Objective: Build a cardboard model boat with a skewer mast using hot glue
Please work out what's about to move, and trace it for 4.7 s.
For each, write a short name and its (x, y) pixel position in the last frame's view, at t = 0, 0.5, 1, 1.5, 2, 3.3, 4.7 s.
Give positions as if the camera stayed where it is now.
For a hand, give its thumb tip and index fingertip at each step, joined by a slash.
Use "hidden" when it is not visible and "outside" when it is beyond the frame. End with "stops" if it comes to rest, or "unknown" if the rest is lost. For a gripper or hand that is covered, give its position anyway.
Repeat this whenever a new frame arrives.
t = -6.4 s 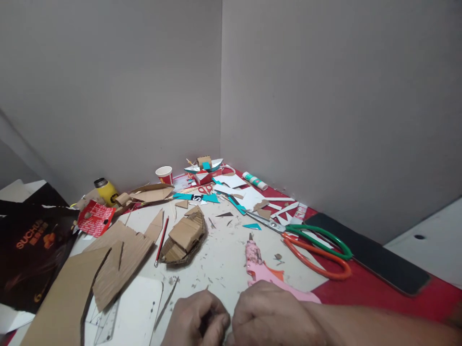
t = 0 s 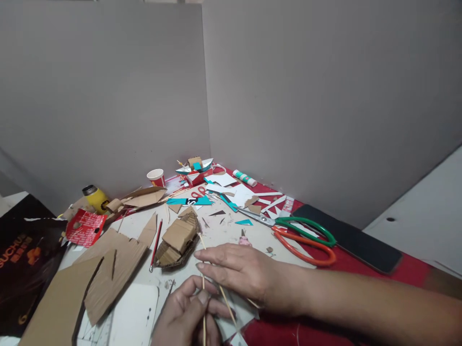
pair of wooden skewers: (204, 303) (208, 311) (213, 320) (214, 306) (219, 303) (221, 295) (219, 311)
single thin wooden skewer: (249, 301) (247, 285) (246, 270) (244, 257) (244, 255) (253, 252) (243, 266)
left hand: (212, 287)/(216, 296) (214, 290)/(224, 293) (209, 311)/(223, 315) (221, 299)/(220, 319) (225, 299)/(226, 323) (209, 281)/(210, 293) unknown
right hand: (219, 287)/(202, 272) (218, 298)/(195, 281) (228, 301)/(195, 297) (212, 263)/(206, 261) (210, 261)/(208, 269) (216, 263)/(233, 270) (213, 298)/(215, 295)

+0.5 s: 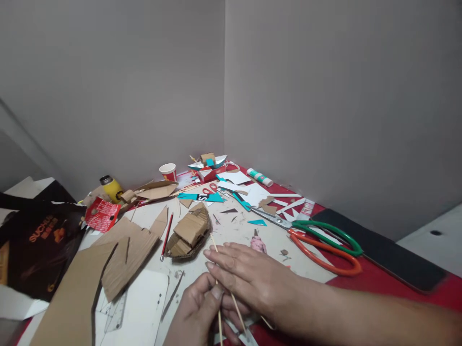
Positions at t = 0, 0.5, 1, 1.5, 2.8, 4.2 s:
pair of wooden skewers: (219, 303) (225, 312) (225, 299) (231, 297) (234, 290) (232, 304)
single thin wooden skewer: (263, 282) (261, 268) (260, 255) (259, 253) (271, 250) (258, 264)
left hand: (227, 284)/(235, 288) (223, 303)/(234, 309) (234, 293)/(231, 312) (237, 294)/(237, 317) (221, 275)/(221, 287) unknown
right hand: (229, 292)/(206, 273) (240, 296)/(207, 288) (226, 257)/(218, 255) (223, 255)/(220, 263) (232, 257)/(247, 266) (227, 291)/(227, 289)

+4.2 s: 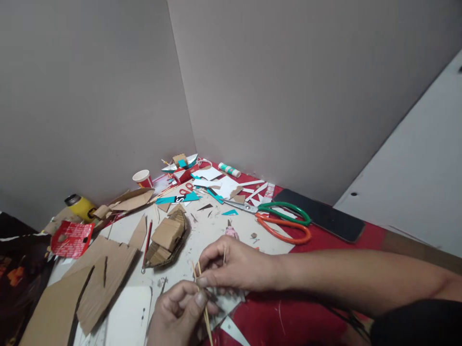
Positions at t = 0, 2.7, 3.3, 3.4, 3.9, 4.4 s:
pair of wooden skewers: (204, 303) (188, 297) (183, 311) (182, 313) (180, 315) (181, 310)
right hand: (196, 291)/(201, 288) (209, 293)/(192, 302) (211, 296)/(186, 294) (212, 295)/(186, 293) (211, 304)/(181, 304) (211, 319)/(173, 301)

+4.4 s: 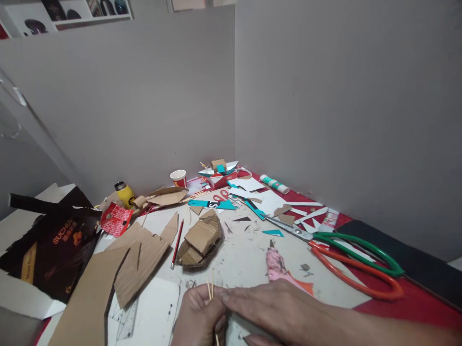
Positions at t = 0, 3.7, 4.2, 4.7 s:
pair of wooden skewers: (214, 315) (223, 295) (231, 298) (231, 326)
right hand: (254, 340)/(212, 304) (253, 322)/(262, 320) (254, 316)/(260, 322) (260, 296)/(264, 311)

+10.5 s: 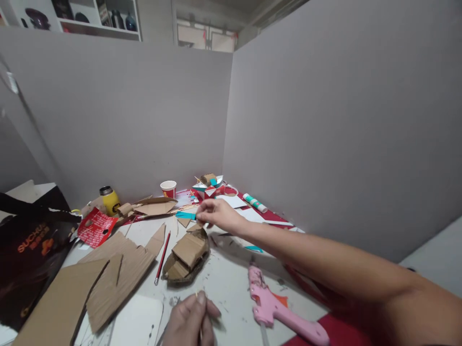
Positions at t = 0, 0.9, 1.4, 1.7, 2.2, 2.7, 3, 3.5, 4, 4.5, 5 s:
pair of wooden skewers: hidden outside outside outside outside (202, 326) (204, 319) (208, 313) outside outside outside
single thin wooden skewer: hidden (246, 302) (249, 300) (250, 299) (253, 297) (258, 330) (257, 324) (262, 313) (276, 314) (269, 317) (264, 324)
right hand: (196, 215)/(197, 217) (221, 320)/(224, 322) (231, 299)/(207, 278) (224, 327)/(219, 334) (229, 310)/(231, 318) outside (223, 338)/outside (228, 328)/(230, 339) outside/(226, 316) outside outside

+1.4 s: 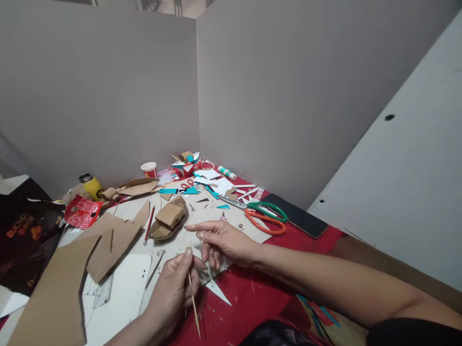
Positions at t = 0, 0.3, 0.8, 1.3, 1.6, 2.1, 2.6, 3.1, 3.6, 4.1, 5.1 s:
pair of wooden skewers: (192, 291) (193, 294) (201, 286) (178, 258) (181, 256) (183, 251) (206, 280) (201, 274) (195, 269) stops
single thin wooden skewer: (209, 235) (210, 234) (213, 233) (216, 252) (217, 250) (219, 242) (228, 240) (223, 243) stops
left hand: (193, 246)/(202, 268) (199, 254)/(205, 285) (205, 257)/(209, 272) (181, 238)/(182, 244) (182, 237)/(189, 240) (183, 238)/(189, 244) (208, 261)/(216, 283) (205, 258)/(207, 281) (201, 254)/(200, 261) (195, 245)/(193, 254) (200, 248)/(197, 248)
right hand: (196, 236)/(183, 231) (190, 251)/(190, 260) (194, 243)/(199, 250) (194, 267)/(199, 276) (194, 262)/(202, 273) (195, 254)/(199, 263) (209, 268)/(196, 250) (208, 271)/(206, 271) (202, 275)/(203, 277) (203, 243)/(193, 236) (205, 265)/(198, 270)

